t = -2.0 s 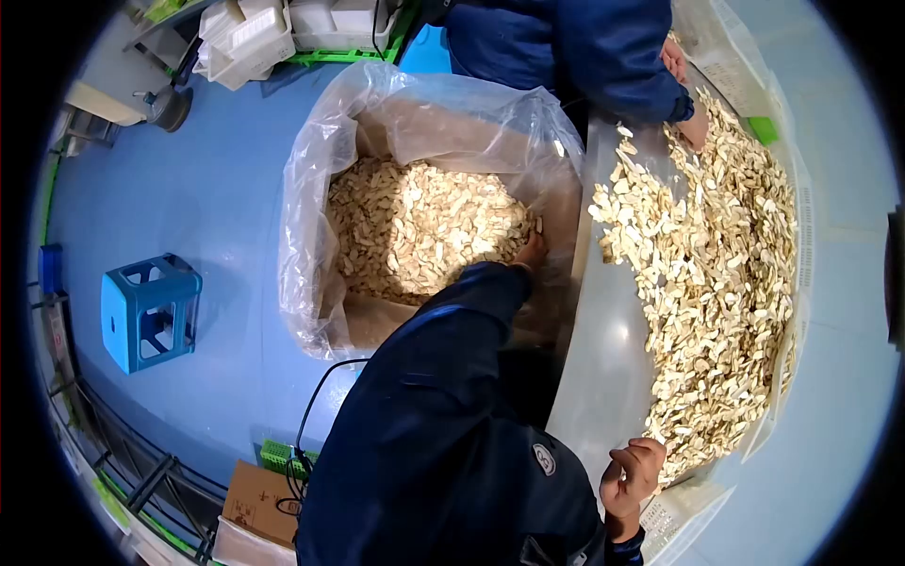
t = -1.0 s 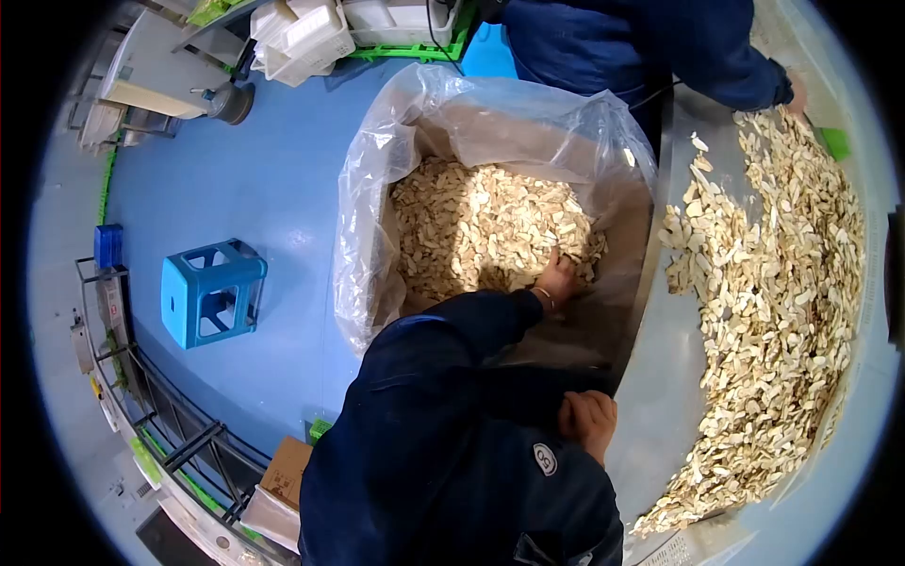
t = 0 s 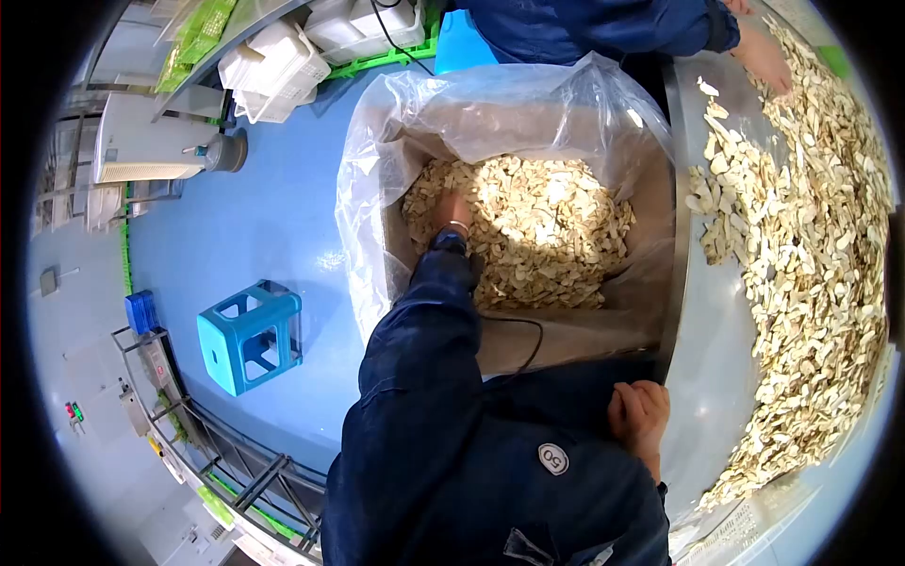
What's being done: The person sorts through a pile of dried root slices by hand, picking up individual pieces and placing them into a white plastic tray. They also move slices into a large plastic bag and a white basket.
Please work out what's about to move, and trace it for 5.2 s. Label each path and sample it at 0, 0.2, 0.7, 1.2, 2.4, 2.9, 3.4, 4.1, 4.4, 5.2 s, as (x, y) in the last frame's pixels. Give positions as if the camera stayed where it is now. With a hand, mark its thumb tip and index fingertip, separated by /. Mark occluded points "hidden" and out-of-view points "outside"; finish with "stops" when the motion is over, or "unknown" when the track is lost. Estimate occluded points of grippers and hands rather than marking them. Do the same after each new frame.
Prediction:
left hand: (461, 200)/(458, 193) (463, 201)/(460, 201) (475, 181)/(500, 180) (471, 182)/(514, 184) (430, 245)/(424, 257) (450, 240)/(454, 252) (428, 268)/(434, 272) (426, 274)/(426, 277) (459, 244)/(458, 243) (633, 240)/(632, 227)

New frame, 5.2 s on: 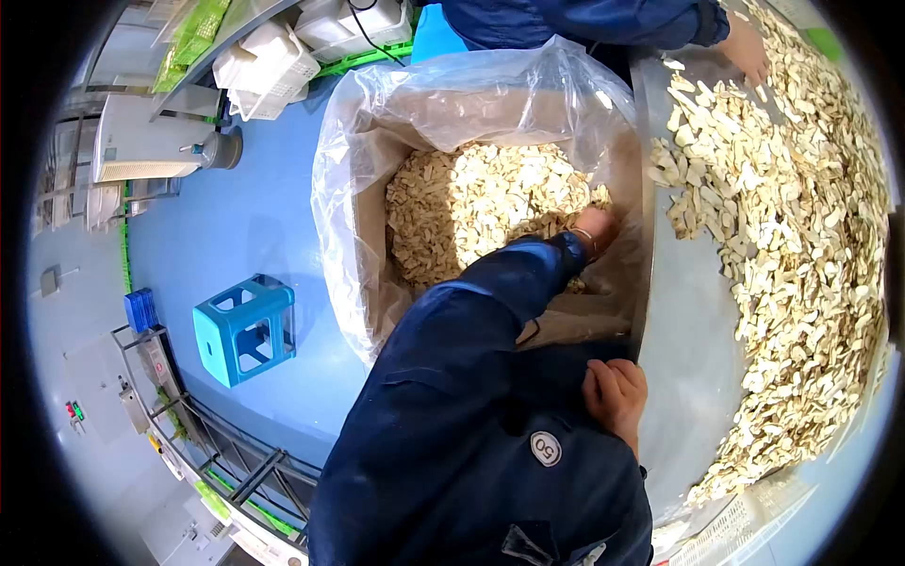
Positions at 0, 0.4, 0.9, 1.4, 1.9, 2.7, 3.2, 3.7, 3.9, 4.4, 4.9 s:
small pale root slice: hidden hidden hidden hidden hidden (702, 451) (685, 508) (672, 542) (671, 564) hidden hidden
left hand: (609, 223)/(608, 211) (552, 198)/(553, 180) (554, 247)/(564, 228) (518, 265)/(531, 251) (539, 284)/(529, 277) (713, 465)/(721, 444) (684, 523)/(674, 523) (698, 485)/(691, 487) (691, 476)/(686, 478) (715, 416)/(724, 400) (786, 319)/(795, 294)
right hand: (591, 370)/(594, 363) (593, 371)/(596, 365) (594, 373)/(597, 367) (596, 375)/(598, 368) (595, 382)/(600, 377) (692, 454)/(678, 443) (666, 512)/(659, 504) (668, 544)/(665, 537) outside/(673, 562) (722, 488)/(723, 478) (725, 472)/(729, 464)

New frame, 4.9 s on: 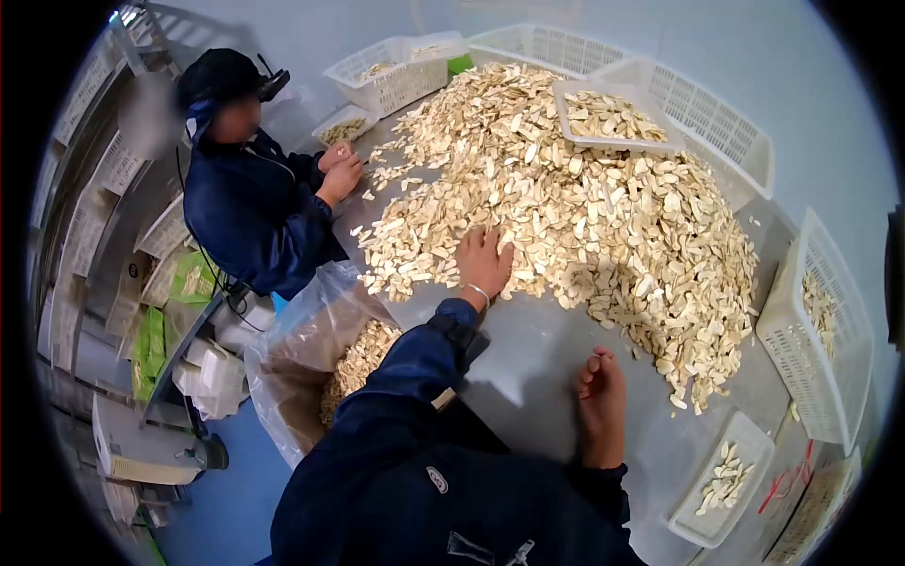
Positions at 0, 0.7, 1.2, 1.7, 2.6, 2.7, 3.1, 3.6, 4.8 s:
oval root slice: hidden hidden (522, 313) (493, 309) (501, 300) stops
oval root slice: hidden hidden hidden hidden (520, 319) (497, 312) (443, 310) stops
cream root slice: hidden hidden hidden hidden hidden hidden hidden (522, 319) (570, 358)
left hand: (509, 248)/(496, 232) (494, 255)/(493, 245) (521, 315)/(530, 312) (497, 317)/(490, 299) (520, 330)/(522, 313) (497, 324)/(499, 307) (537, 326)/(549, 318) (517, 312)/(521, 305) (558, 356)/(558, 355)
right hand: (605, 356)/(598, 349) (601, 357)/(596, 348) (600, 356)/(594, 349) (590, 361)/(585, 352) (578, 365)/(573, 356) stops

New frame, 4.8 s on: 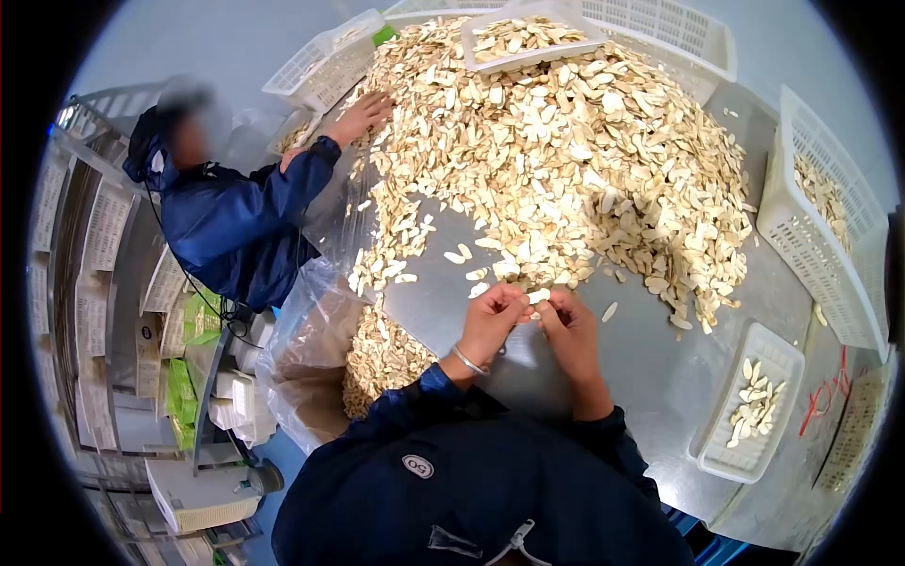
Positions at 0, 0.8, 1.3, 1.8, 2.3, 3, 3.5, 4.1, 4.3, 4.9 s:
handful of dried root slices: hidden (547, 322) (555, 319) (563, 316) (559, 316) (563, 307) (580, 317) (579, 310) (574, 314) (563, 316)
left hand: (523, 297)/(525, 295) (498, 275)/(496, 262) (501, 289)/(512, 287) (518, 284)/(520, 270) (509, 278)/(507, 274) (527, 282)/(519, 264) (531, 275)/(525, 269) (504, 305)/(514, 295) (506, 296)/(512, 287) (516, 282)/(525, 263)
right hand: (542, 307)/(540, 301) (552, 300)/(546, 296) (537, 310)/(540, 287) (573, 294)/(568, 287) (566, 296)/(560, 290) (572, 294)/(565, 288) (586, 288)/(576, 280) (588, 295)/(582, 288) (580, 297)/(572, 291) (549, 313)/(539, 301)

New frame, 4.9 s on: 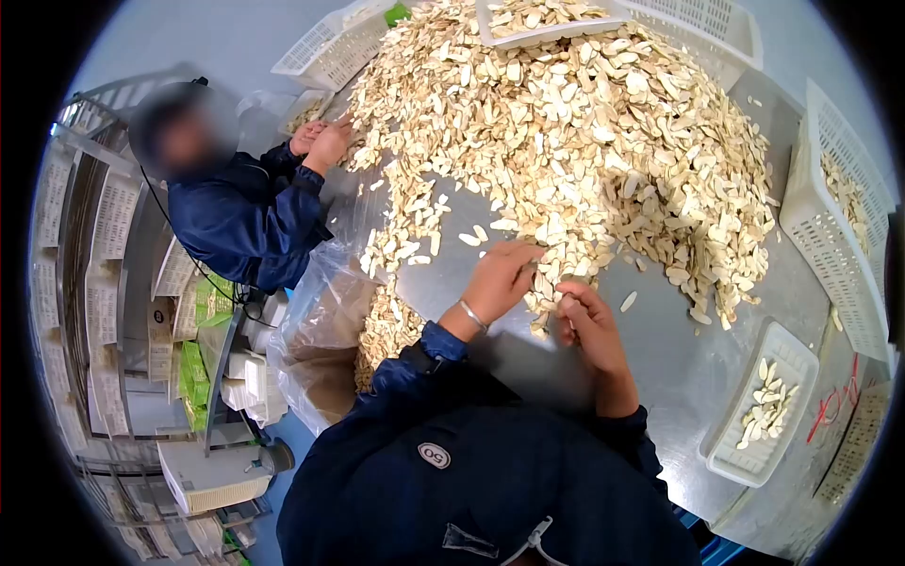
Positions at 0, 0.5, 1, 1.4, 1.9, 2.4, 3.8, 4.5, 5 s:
handful of dried root slices: (581, 305) (572, 307) (583, 311) (577, 311) (577, 309) (577, 311) (577, 330) stops
left hand: (534, 267)/(543, 248) (539, 285)/(539, 272) (522, 273)/(520, 267) (443, 265)/(443, 258) (481, 285)/(482, 279) (465, 246)/(469, 238) (483, 238)/(483, 230) (445, 234)/(448, 227) (468, 241)/(472, 234)
right hand: (566, 302)/(557, 289) (579, 286)/(565, 280) (588, 286)/(577, 286) (587, 290)/(582, 284) (590, 289)/(586, 281) (589, 290)/(583, 283) (575, 295)/(567, 288) (579, 291)/(570, 286) (581, 292)/(574, 285)

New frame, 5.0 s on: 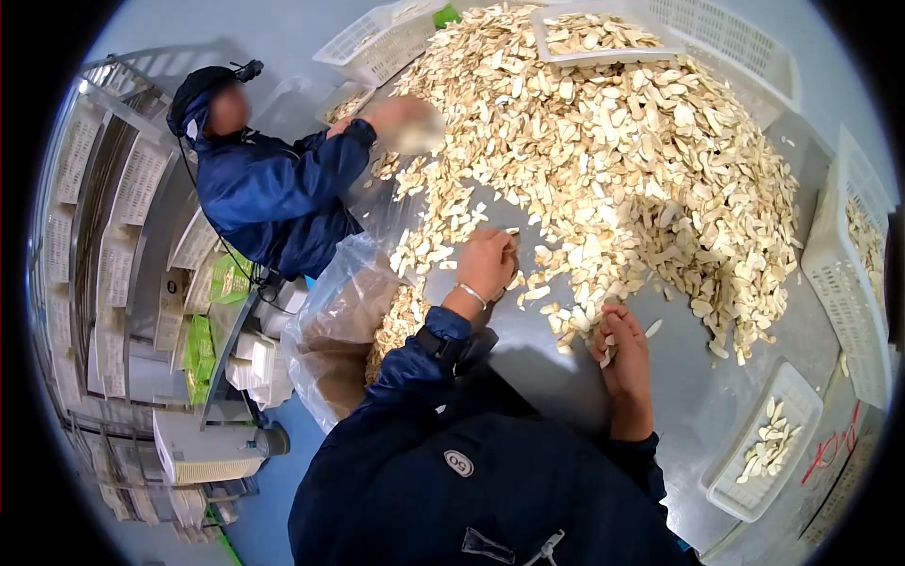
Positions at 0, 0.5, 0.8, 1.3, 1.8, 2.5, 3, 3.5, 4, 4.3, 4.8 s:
handful of dried root slices: (608, 350) (608, 349) (607, 350) (618, 341) (612, 335) (607, 333) (601, 332) (614, 340) (617, 345) (617, 344) (624, 338)
small rounded root slice: hidden (540, 249) (535, 257) (580, 315) hidden hidden hidden hidden hidden hidden hidden
thin dried root slice: hidden hidden hidden hidden hidden hidden hidden (575, 316) (537, 298) hidden hidden
left hand: (504, 252)/(508, 246) (545, 252)/(549, 246) (538, 262)/(545, 244) (581, 321)/(589, 306) (578, 317)/(585, 308) (598, 312)/(601, 313) (602, 319)/(594, 322) (583, 319)/(575, 312) (541, 269)/(551, 279) (554, 315)/(557, 314) (567, 281)/(583, 273)
right hand: (611, 316)/(605, 308) (612, 316)/(607, 309) (610, 317)/(603, 310) (626, 311)/(613, 303) (620, 312)/(612, 307) (612, 318)/(610, 309) (602, 322)/(603, 311) (621, 314)/(620, 308) (626, 313)/(624, 307) (629, 312)/(625, 305) (636, 309)/(616, 309)

